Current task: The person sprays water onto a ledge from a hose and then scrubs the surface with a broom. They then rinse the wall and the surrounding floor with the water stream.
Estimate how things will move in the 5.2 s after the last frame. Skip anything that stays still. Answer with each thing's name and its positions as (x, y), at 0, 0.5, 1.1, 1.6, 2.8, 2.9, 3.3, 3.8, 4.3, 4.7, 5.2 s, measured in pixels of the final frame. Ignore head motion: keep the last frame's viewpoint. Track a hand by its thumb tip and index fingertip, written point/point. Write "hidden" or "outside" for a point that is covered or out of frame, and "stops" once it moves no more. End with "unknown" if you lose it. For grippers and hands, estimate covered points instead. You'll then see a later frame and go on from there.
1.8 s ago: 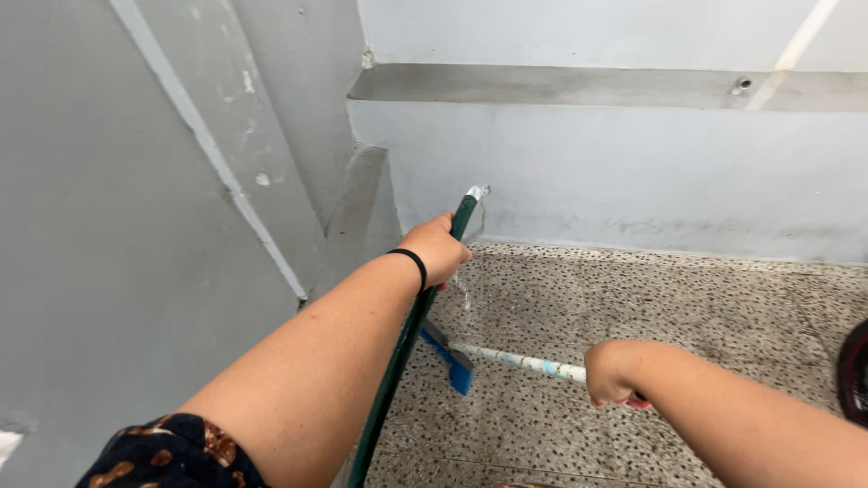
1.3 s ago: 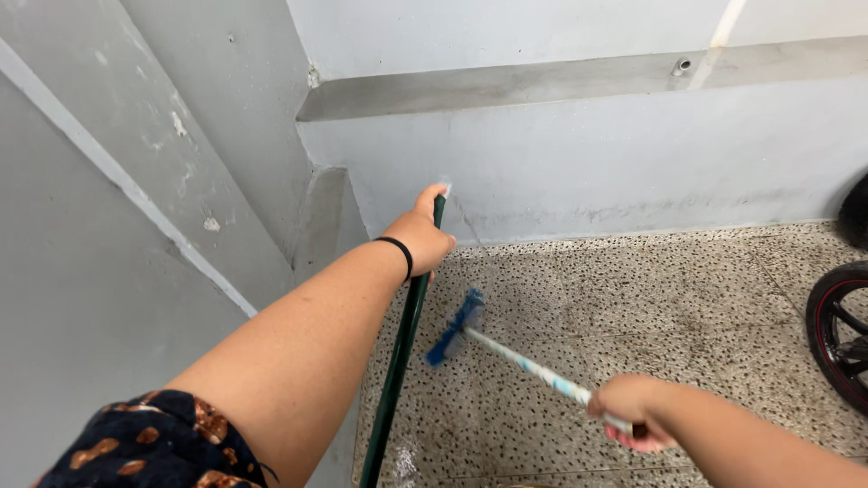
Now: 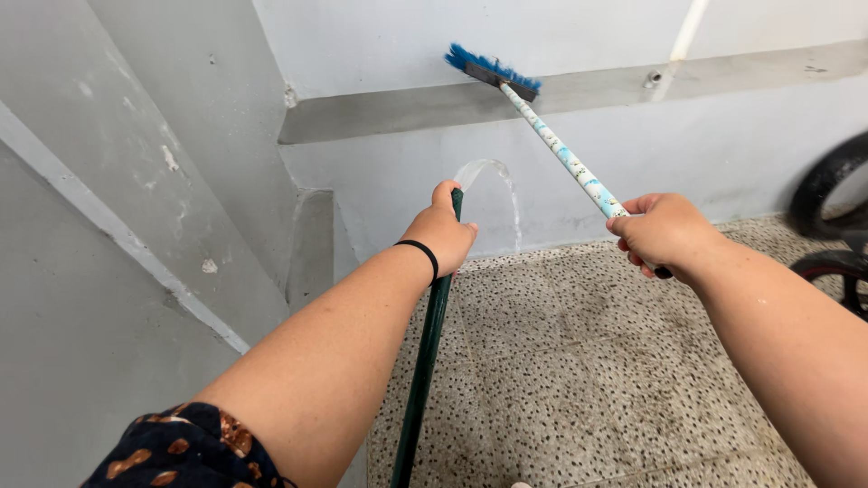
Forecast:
green garden hose: (429, 342) (419, 310) (408, 305) (411, 301) (413, 301) (411, 298) (408, 302) (418, 311) stops
blue broom with patterned handle: (563, 153) (523, 141) (484, 136) (437, 120) (418, 118) (416, 120) (455, 181) (518, 239) (551, 195) (621, 119) (576, 150)
left hand: (472, 226)/(452, 185) (449, 200)/(423, 163) (431, 194)/(403, 159) (430, 191)/(399, 154) (432, 200)/(399, 164) (428, 201)/(395, 163) (427, 204)/(399, 170) (443, 205)/(417, 171) (445, 208)/(420, 175) (444, 212)/(417, 178) (442, 213)/(412, 179)
right hand: (613, 226)/(615, 225) (563, 206)/(570, 191) (555, 206)/(555, 184) (475, 175)/(476, 174) (457, 156)/(463, 154) (455, 157)/(460, 164) (532, 255)/(521, 228) (618, 331)/(616, 324) (672, 297)/(667, 287) (699, 224)/(708, 208) (596, 224)/(613, 215)

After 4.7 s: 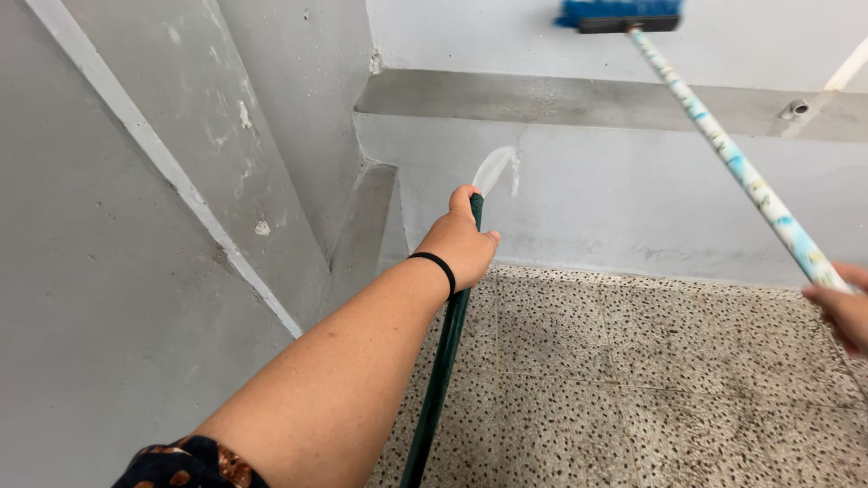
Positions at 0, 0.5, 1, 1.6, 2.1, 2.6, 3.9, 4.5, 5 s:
green garden hose: (449, 342) (447, 346) (446, 352) (422, 348) (413, 352) (411, 359) (402, 360) (421, 376) (409, 366)
blue broom with patterned handle: (726, 149) (664, 182) (570, 230) (656, 156) (465, 143) (494, 238) (467, 162) (597, 140) (654, 141)
left hand: (493, 236)/(470, 192) (491, 238)/(465, 193) (490, 236)/(466, 190) (461, 243)/(436, 197) (446, 240)/(416, 192) (446, 241)/(419, 191) (435, 257)/(407, 207) (458, 263)/(431, 210) (439, 260)/(409, 208)
right hand: (803, 292)/(819, 274) (671, 273)/(695, 266) (637, 365)/(635, 362) (656, 229)/(663, 235) (500, 223)/(506, 226) (557, 360)/(557, 356) (516, 242)/(519, 235) (697, 229)/(660, 223) (661, 171)/(659, 186)

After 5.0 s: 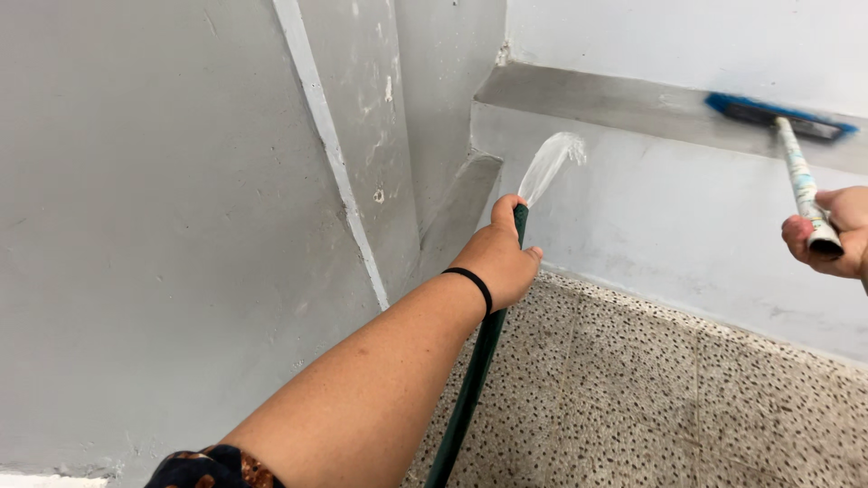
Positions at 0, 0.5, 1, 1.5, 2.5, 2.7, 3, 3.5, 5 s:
green garden hose: (484, 348) (482, 354) (475, 355) (468, 345) (556, 355) (569, 352) (578, 344) (586, 352) (627, 359)
blue broom with patterned handle: (799, 174) (602, 196) (759, 163) (691, 174) (796, 192) outside outside (720, 228) (756, 227)
left hand: (535, 251)/(512, 197) (532, 255)/(509, 204) (521, 256)/(497, 207) (516, 240)/(489, 185) (643, 260)/(625, 196) (662, 271)/(651, 208) (679, 271)/(674, 210) (683, 267)/(671, 206) (748, 305)/(745, 247)
right hand: (802, 208)/(796, 226) (617, 290)/(620, 292) (760, 248)/(760, 255) (649, 243)/(679, 243) (816, 321)/(812, 321) outside outside (787, 341)/(769, 316) (746, 334)/(746, 304)

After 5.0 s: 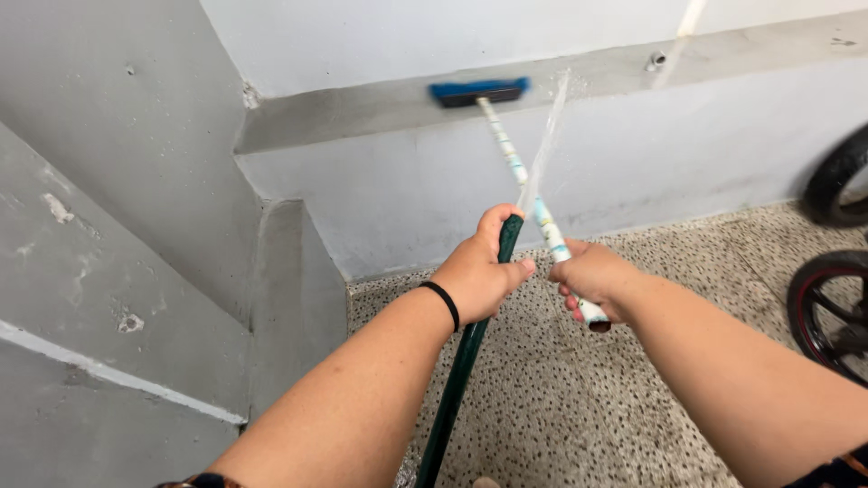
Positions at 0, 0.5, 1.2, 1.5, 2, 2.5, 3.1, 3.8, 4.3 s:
green garden hose: (467, 352) (427, 358) (357, 390) (344, 394) (300, 411) (321, 405) (316, 413) (275, 454) (309, 455)
blue broom with patterned handle: (526, 183) (531, 164) (387, 201) (402, 169) (372, 119) (412, 256) (389, 182) (369, 185) (436, 277)
left hand: (533, 264)/(517, 212) (474, 242)/(448, 193) (383, 259)/(347, 211) (348, 255)/(305, 214) (309, 277)/(265, 231) (329, 279)/(295, 239) (322, 282)/(283, 241) (292, 329)/(262, 290) (330, 331)/(307, 290)
right hand: (551, 275)/(544, 247) (557, 244)/(552, 217) (440, 269)/(433, 234) (456, 255)/(450, 215) (391, 152)/(404, 155) (492, 355)/(490, 323) (471, 275)/(476, 247) (426, 244)/(438, 245) (527, 382)/(530, 354)

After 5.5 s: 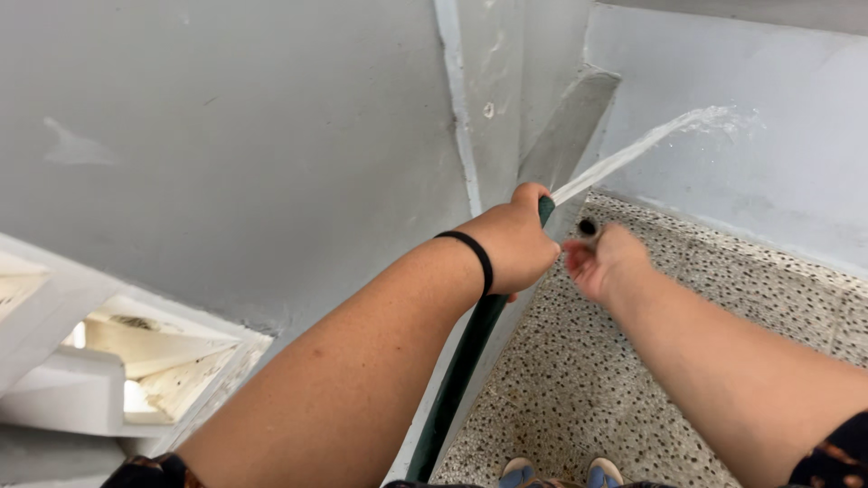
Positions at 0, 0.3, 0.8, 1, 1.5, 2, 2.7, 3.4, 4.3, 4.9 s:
green garden hose: (469, 346) (473, 346) (552, 360) (585, 369) (706, 392) (746, 401) outside outside outside outside
blue broom with patterned handle: (585, 241) (569, 223) (542, 203) stops
left hand: (547, 252)/(537, 197) (556, 250)/(540, 188) (640, 282)/(591, 201) (687, 324)/(623, 213) (704, 397)/(705, 433) (766, 418)/(733, 451) outside outside outside outside
right hand: (593, 235)/(579, 232) (609, 148)/(584, 158) (644, 246)/(630, 237) (668, 260)/(672, 243) (770, 265)/(756, 251) (804, 250)/(789, 242) (750, 381)/(748, 374) outside outside outside

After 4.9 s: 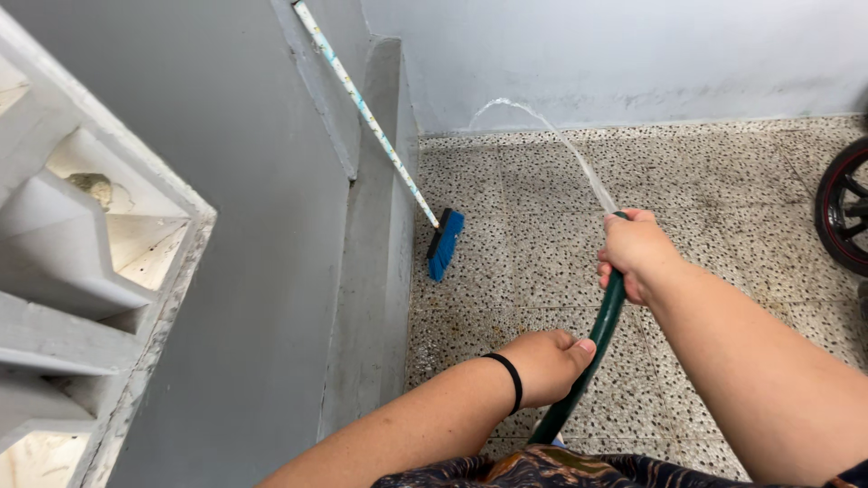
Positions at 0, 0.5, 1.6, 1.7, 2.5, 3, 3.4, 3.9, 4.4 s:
green garden hose: (599, 336) (671, 357) (672, 369) (663, 364) (678, 355) (709, 353) (679, 288) (647, 194) (628, 161)
left hand: (591, 348)/(579, 375) (656, 385)/(646, 368) (616, 335)/(603, 324) (608, 322)/(596, 313) (499, 252)/(500, 261) (570, 244)/(564, 254) (657, 200)/(656, 216) (719, 122)/(713, 136) (678, 50)/(678, 59)
right hand: (608, 217)/(616, 218) (710, 244)/(721, 242) (760, 276)/(770, 282) (756, 277)/(765, 283) (763, 254)/(785, 261) (796, 227)/(811, 234) (743, 191)/(747, 199) (718, 132)/(697, 136) (620, 238)/(583, 263)

